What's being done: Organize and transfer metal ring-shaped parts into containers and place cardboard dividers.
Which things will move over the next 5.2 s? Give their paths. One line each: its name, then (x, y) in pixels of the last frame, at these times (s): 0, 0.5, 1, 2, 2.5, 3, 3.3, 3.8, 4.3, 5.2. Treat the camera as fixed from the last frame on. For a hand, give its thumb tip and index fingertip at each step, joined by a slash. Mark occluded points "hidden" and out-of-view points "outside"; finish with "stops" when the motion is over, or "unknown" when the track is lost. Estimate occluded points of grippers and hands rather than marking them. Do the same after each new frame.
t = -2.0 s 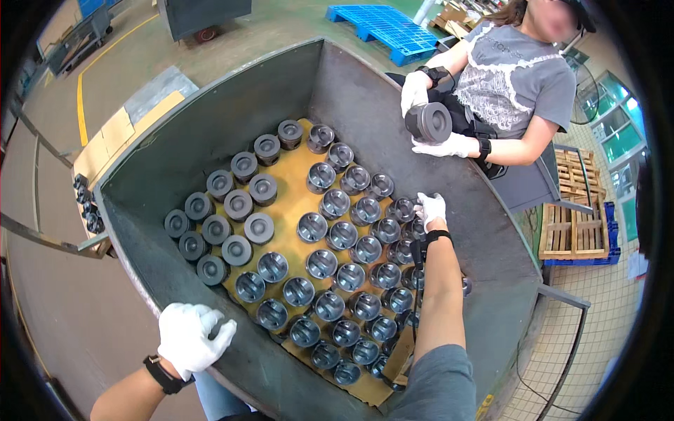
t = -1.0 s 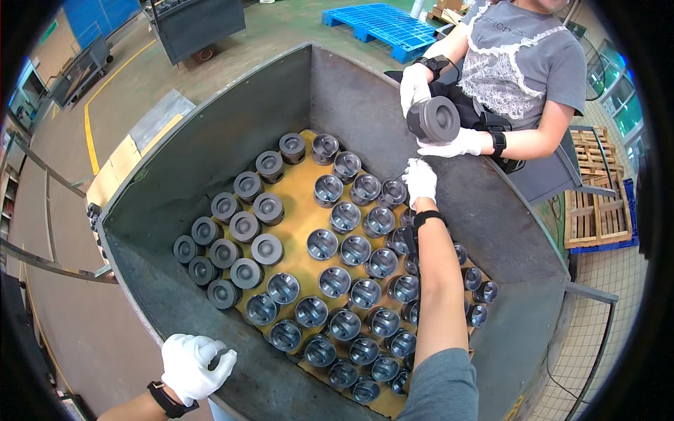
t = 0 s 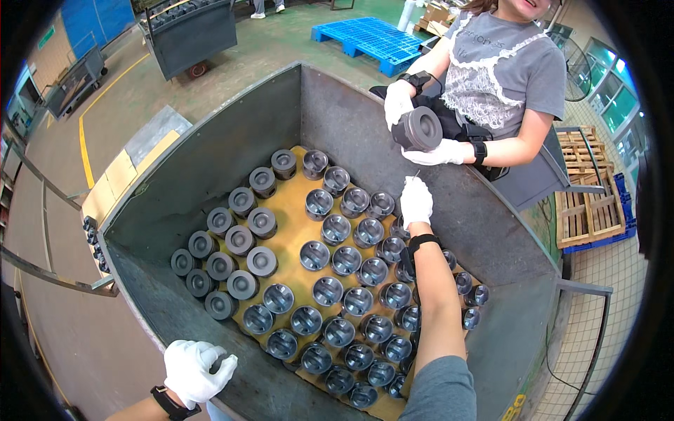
thin metal pick: (415, 177) (408, 186) (401, 194) (375, 229) (378, 227) (375, 246) (374, 247) (379, 243) (358, 267) (357, 292)
left hand: (231, 360)/(222, 360) (232, 360)/(221, 362) (235, 362)/(222, 361) (235, 358)/(222, 353) (209, 342)/(202, 330) (186, 302)/(178, 299) stops
right hand: (407, 178)/(411, 184) (401, 188)/(401, 192) (390, 200)/(392, 201) (370, 235)/(368, 231) (373, 234)/(369, 233) (372, 250)/(368, 252) (371, 250)/(366, 252) (375, 247)/(373, 252) (344, 272)/(349, 274) (340, 293)/(341, 293)

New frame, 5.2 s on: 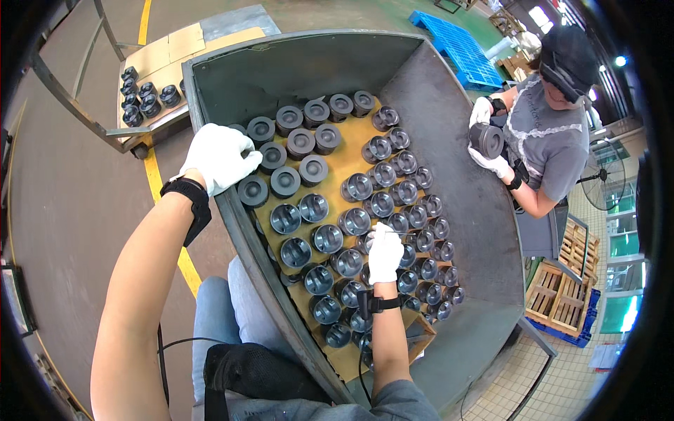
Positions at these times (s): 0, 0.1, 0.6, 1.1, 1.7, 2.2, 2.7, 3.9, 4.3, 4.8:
thin metal pick: (388, 232) (380, 229) (358, 229) (350, 253) (329, 256) (327, 261) (319, 268) (351, 198) (335, 206) (349, 206)
right hand: (375, 226)/(372, 228) (370, 228)/(368, 226) (348, 230)/(347, 229) (339, 256)/(335, 250) (312, 258)/(308, 251) (315, 262)/(310, 259) (308, 265)/(306, 263) (334, 198)/(327, 201) (323, 208)/(322, 213) (332, 209)/(332, 204)

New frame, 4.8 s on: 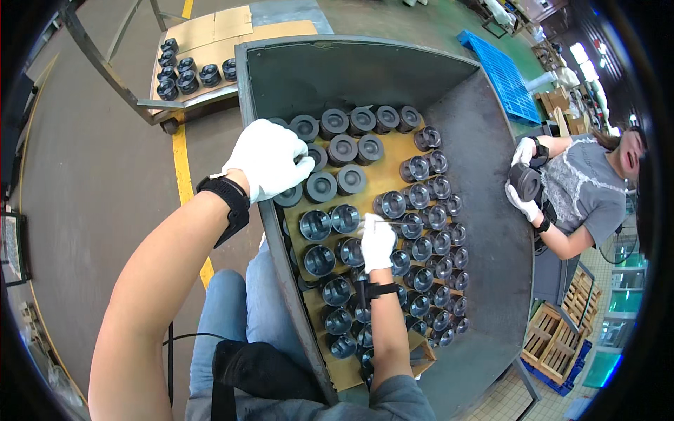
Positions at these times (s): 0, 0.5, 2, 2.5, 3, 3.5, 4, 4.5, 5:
thin metal pick: (380, 222) (355, 203) (420, 214) (416, 217) (413, 191) (425, 179) (453, 200) (453, 185) (484, 191)
right hand: (363, 223)/(364, 217) (353, 218)/(361, 211) (412, 210)/(406, 214) (407, 213)/(403, 215) (410, 189)/(403, 193) (418, 185)/(419, 182) (444, 199)/(443, 201) (444, 184)/(442, 188) (471, 189)/(470, 189)

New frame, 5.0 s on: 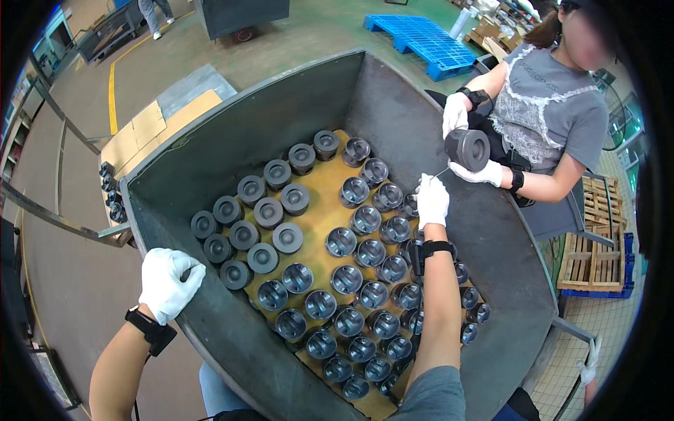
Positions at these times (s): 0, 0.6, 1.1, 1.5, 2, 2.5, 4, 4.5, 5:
thin metal pick: (436, 176) (417, 180) (431, 156) (401, 182) (413, 159) (395, 160) (415, 149) (416, 135) (402, 142)
right hand: (420, 182)/(420, 182) (406, 183)/(407, 189) (416, 155)/(415, 162) (385, 189)/(387, 193) (411, 161)/(414, 161) (383, 168)/(385, 170) (404, 148)/(399, 153) (405, 134)/(405, 139) (392, 140)/(390, 144)

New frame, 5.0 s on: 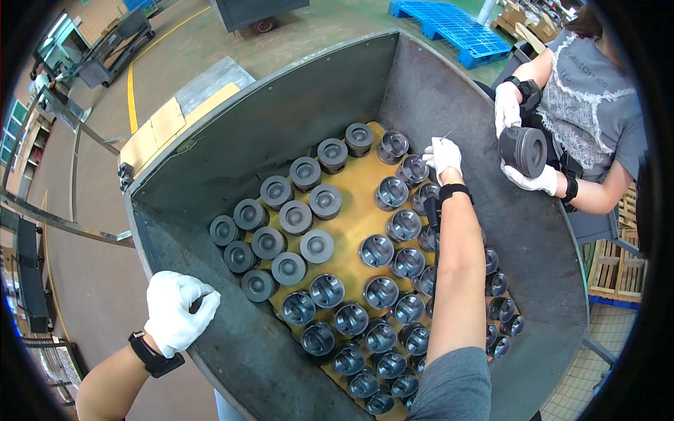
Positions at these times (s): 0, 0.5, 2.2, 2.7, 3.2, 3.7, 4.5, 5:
thin metal pick: (443, 138) (435, 109) hidden hidden hidden hidden hidden hidden
left hand: (214, 295)/(210, 298) (215, 297)/(209, 302) (217, 298)/(211, 296) (220, 304)/(216, 288) (221, 397)/(237, 388) outside/(231, 419) outside/(240, 420) outside
right hand: (433, 135)/(430, 140) (424, 107)/(421, 116) (373, 226)/(374, 219) outside/(316, 419) outside (237, 408)/(238, 396) (245, 354)/(243, 336) (228, 399)/(232, 387)

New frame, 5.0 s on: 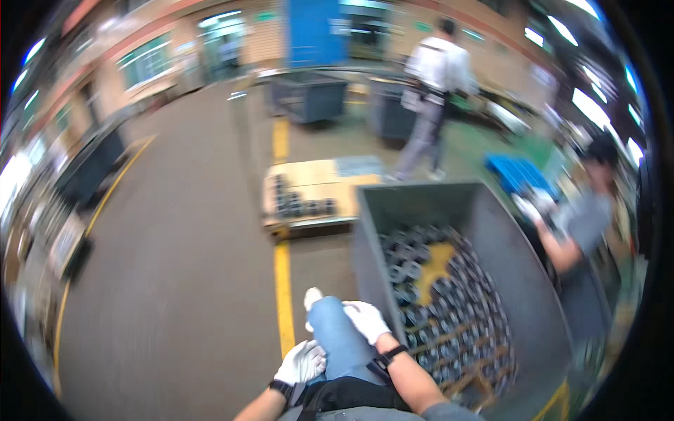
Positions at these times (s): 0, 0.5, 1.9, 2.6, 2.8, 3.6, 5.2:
left hand: (305, 342)/(315, 346) (306, 342)/(316, 345) (311, 341)/(320, 347) (315, 353)/(326, 363) (324, 353)/(336, 364) (323, 354)/(338, 364) (377, 366)/(388, 378)
right hand: (348, 307)/(347, 307) (354, 304)/(356, 293) (354, 304)/(349, 280) (357, 307)/(356, 307) (361, 311)/(361, 292) (355, 314)/(360, 314) (359, 296)/(363, 281)

